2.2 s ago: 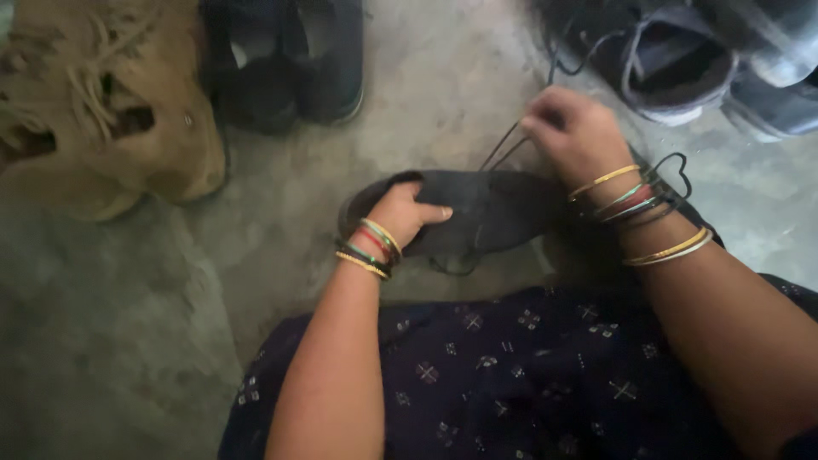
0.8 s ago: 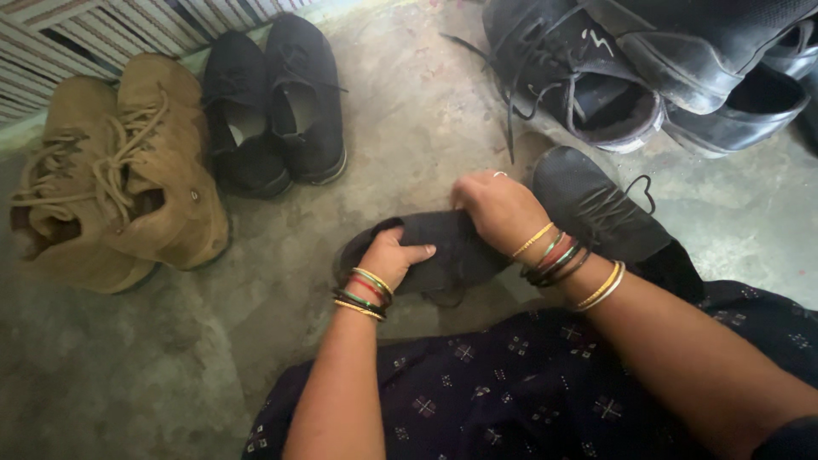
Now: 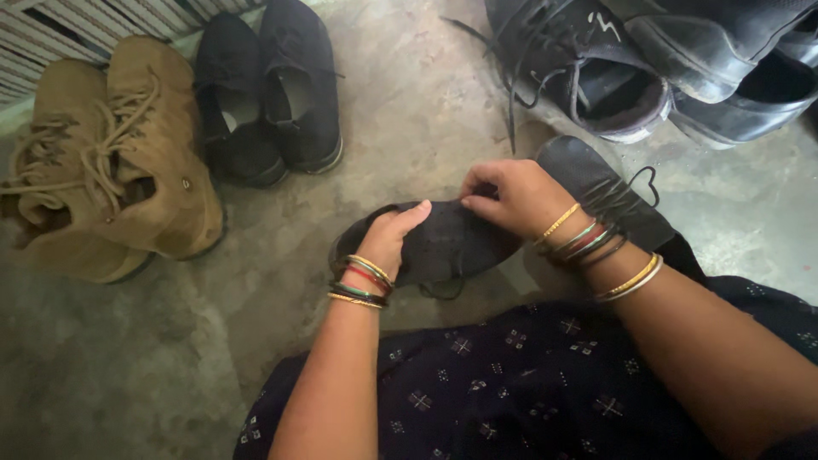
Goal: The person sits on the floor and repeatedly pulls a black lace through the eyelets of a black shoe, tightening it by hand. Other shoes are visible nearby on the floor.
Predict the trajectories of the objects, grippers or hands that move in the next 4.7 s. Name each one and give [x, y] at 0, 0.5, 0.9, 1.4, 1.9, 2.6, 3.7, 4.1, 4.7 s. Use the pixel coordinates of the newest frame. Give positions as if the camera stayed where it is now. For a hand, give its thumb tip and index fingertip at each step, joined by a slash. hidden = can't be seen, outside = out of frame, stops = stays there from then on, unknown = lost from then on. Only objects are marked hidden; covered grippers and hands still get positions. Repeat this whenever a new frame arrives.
black low-cut shoe: [435, 243] [447, 232] [455, 225] [460, 222] [461, 223] [462, 224] [461, 226] [456, 227] [462, 220]
black shoelace: [463, 207] [474, 174] [484, 168] [478, 168] [480, 172] [481, 167] [476, 163] [471, 165] [486, 148]
left hand: [425, 203]/[442, 217] [425, 200]/[445, 201] [433, 189]/[458, 192] [445, 189]/[454, 199] [455, 196]/[459, 200] [459, 200]/[461, 211] [456, 200]/[455, 205] [444, 195]/[448, 213] [445, 196]/[452, 203]
right hand: [467, 203]/[467, 194] [470, 200]/[473, 193] [474, 201]/[479, 197] [472, 200]/[479, 193] [473, 200]/[480, 194] [479, 199]/[484, 192] [477, 194]/[477, 193] [475, 199]/[479, 189] [539, 118]/[537, 112]

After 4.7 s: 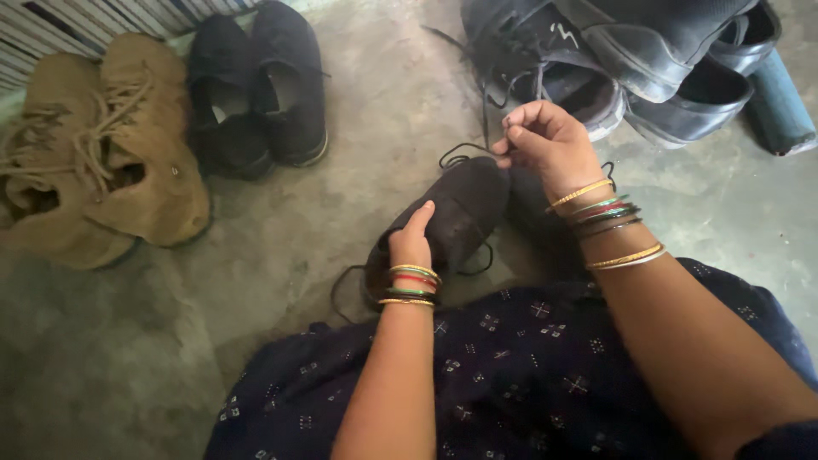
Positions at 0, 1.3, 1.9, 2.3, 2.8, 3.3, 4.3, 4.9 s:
black low-cut shoe: [444, 226] [443, 239] [442, 243] [439, 243] [439, 236] [434, 241] [424, 221] [443, 267]
black shoelace: [465, 156] [464, 191] [459, 200] [457, 203] [469, 186] [459, 188] [447, 169] [480, 208]
left hand: [427, 202]/[434, 210] [439, 222]/[439, 237] [441, 224]/[440, 240] [434, 221]/[441, 223] [397, 205]/[409, 203] [413, 215]/[417, 212] [391, 207]/[393, 207] [421, 233]/[417, 236]
right hand: [514, 129]/[512, 124] [470, 203]/[469, 201] [473, 208]/[469, 206] [469, 205]/[467, 206] [495, 156]/[491, 152] [475, 199]/[468, 188] [485, 190]/[482, 183] [484, 224]/[484, 224]

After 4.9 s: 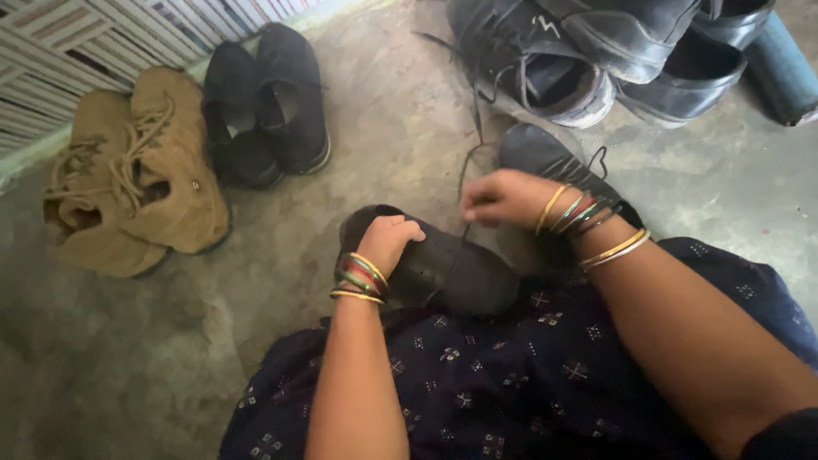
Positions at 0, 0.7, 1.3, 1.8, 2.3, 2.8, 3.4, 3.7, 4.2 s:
black low-cut shoe: [429, 262] [404, 268] [404, 268] [391, 275] [396, 267] [396, 266] [399, 259] [400, 257] [405, 252]
black shoelace: [465, 204] [462, 203] [452, 221] [452, 255] [439, 220] [438, 212] [444, 202] [447, 199] [452, 188]
left hand: [416, 232]/[414, 236] [425, 294]/[414, 292] [313, 274]/[307, 273] [408, 270]/[376, 218] [423, 272]/[396, 256] [417, 278]/[409, 253] [423, 276]/[410, 243] [420, 268]/[405, 238] [424, 263]/[378, 223]
right hand: [469, 219]/[471, 219] [500, 148]/[478, 145] [599, 75]/[575, 86] [462, 216]/[449, 220] [436, 263]/[424, 255] [436, 263]/[433, 255] [435, 262]/[430, 256] [437, 260]/[433, 252] [434, 252]/[429, 249]

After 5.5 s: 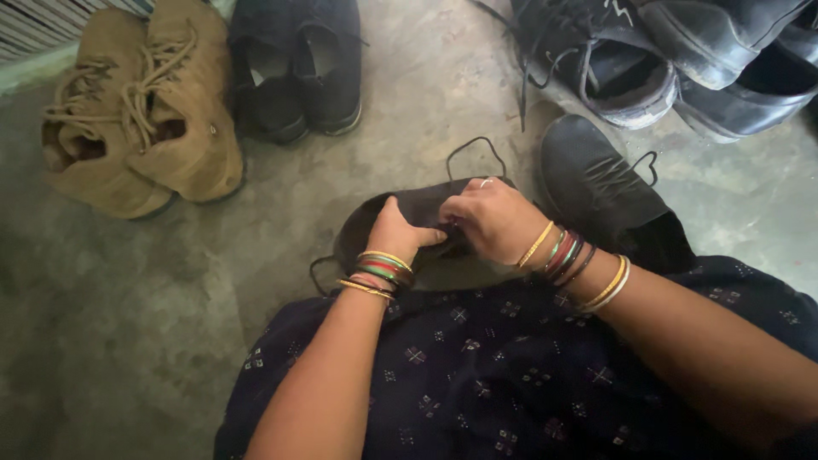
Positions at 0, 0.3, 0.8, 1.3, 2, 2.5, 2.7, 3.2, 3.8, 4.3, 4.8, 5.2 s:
black low-cut shoe: [426, 221] [425, 209] [414, 205] [416, 210] [313, 189] [315, 155] [383, 164] [407, 188] [327, 192] [392, 209] [406, 220] [418, 217]
black shoelace: [473, 153] [467, 129] [446, 142] [451, 147] [390, 199] [357, 187] [408, 191] [440, 194] [463, 149] [473, 227] [449, 200] [482, 235]
left hand: [442, 238]/[395, 200] [442, 224]/[396, 190] [430, 218]/[401, 196] [415, 207]/[401, 199] [303, 179]/[278, 188] [303, 169]/[288, 154] [372, 170]/[349, 156] [406, 177]/[413, 177] [325, 176]/[323, 200] [380, 191]/[378, 201] [382, 175]/[409, 188] [408, 199]/[394, 206]
right hand: [457, 223]/[449, 220] [457, 203]/[455, 204] [447, 208]/[434, 202] [457, 235]/[435, 221] [483, 180]/[479, 192] [475, 210]/[463, 197] [442, 192]/[439, 171] [440, 200]/[455, 196] [608, 107]/[593, 104] [476, 168]/[461, 165] [444, 167]/[435, 179] [555, 50]/[527, 69]

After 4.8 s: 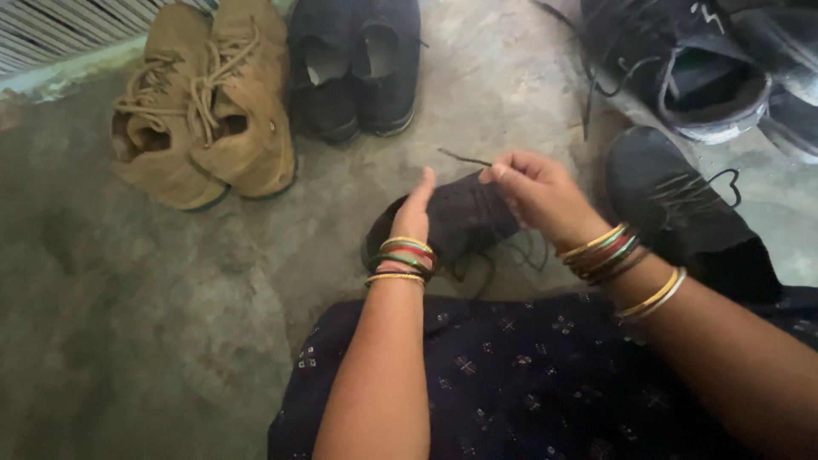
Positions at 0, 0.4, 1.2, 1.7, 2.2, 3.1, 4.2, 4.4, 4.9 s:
black shoelace: [501, 204] [544, 245] [497, 238] [489, 221] stops
left hand: [429, 174]/[454, 188] [452, 199]/[435, 206] [455, 184]/[447, 196] [447, 180]/[448, 194] [451, 179]/[452, 196] [456, 183]/[453, 208] [470, 193]/[458, 217] [475, 194]/[458, 221] [472, 190]/[443, 219]
right hand: [497, 170]/[487, 181] [645, 51]/[611, 71] [479, 197]/[476, 189] [479, 193]/[479, 185] [481, 192]/[485, 188] [477, 193]/[483, 187] [488, 197]/[494, 192] [490, 195]/[498, 189] [486, 185]/[489, 180]

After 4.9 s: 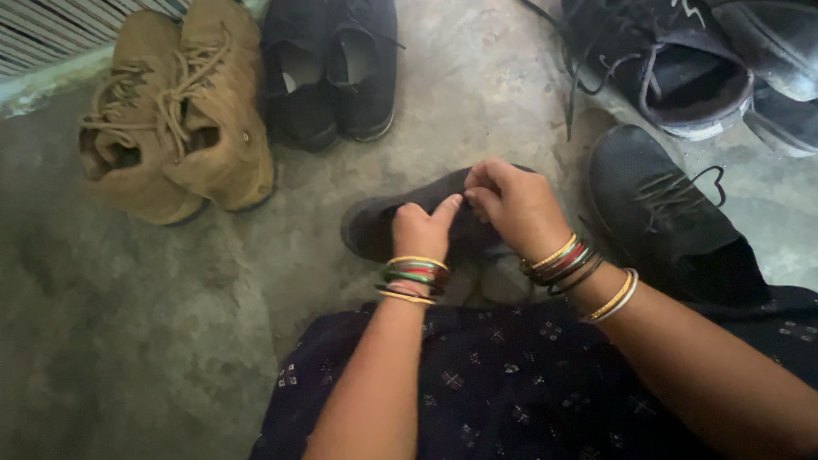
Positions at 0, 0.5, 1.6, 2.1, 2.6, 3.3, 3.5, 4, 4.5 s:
black low-cut shoe: [441, 215] [434, 211] [419, 262] [431, 254] [447, 225] [443, 223] [441, 223] [440, 221] [443, 216]
black shoelace: [476, 230] [482, 258] [519, 194] [509, 207] [465, 183] [475, 169] [473, 169] [483, 166] [491, 167]
left hand: [460, 197]/[432, 226] [455, 203]/[429, 228] [425, 252]/[401, 245] [427, 256]/[406, 234] [446, 232]/[444, 216] [447, 251]/[443, 217] [447, 250]/[442, 214] [445, 250]/[431, 206] [447, 244]/[418, 199]
right hand: [472, 194]/[476, 188] [472, 201]/[472, 188] [751, 26]/[730, 43] [540, 121]/[535, 117] [496, 182]/[490, 174] [469, 222]/[461, 222] [470, 225]/[456, 219] [467, 231]/[457, 223] [470, 230]/[465, 224]

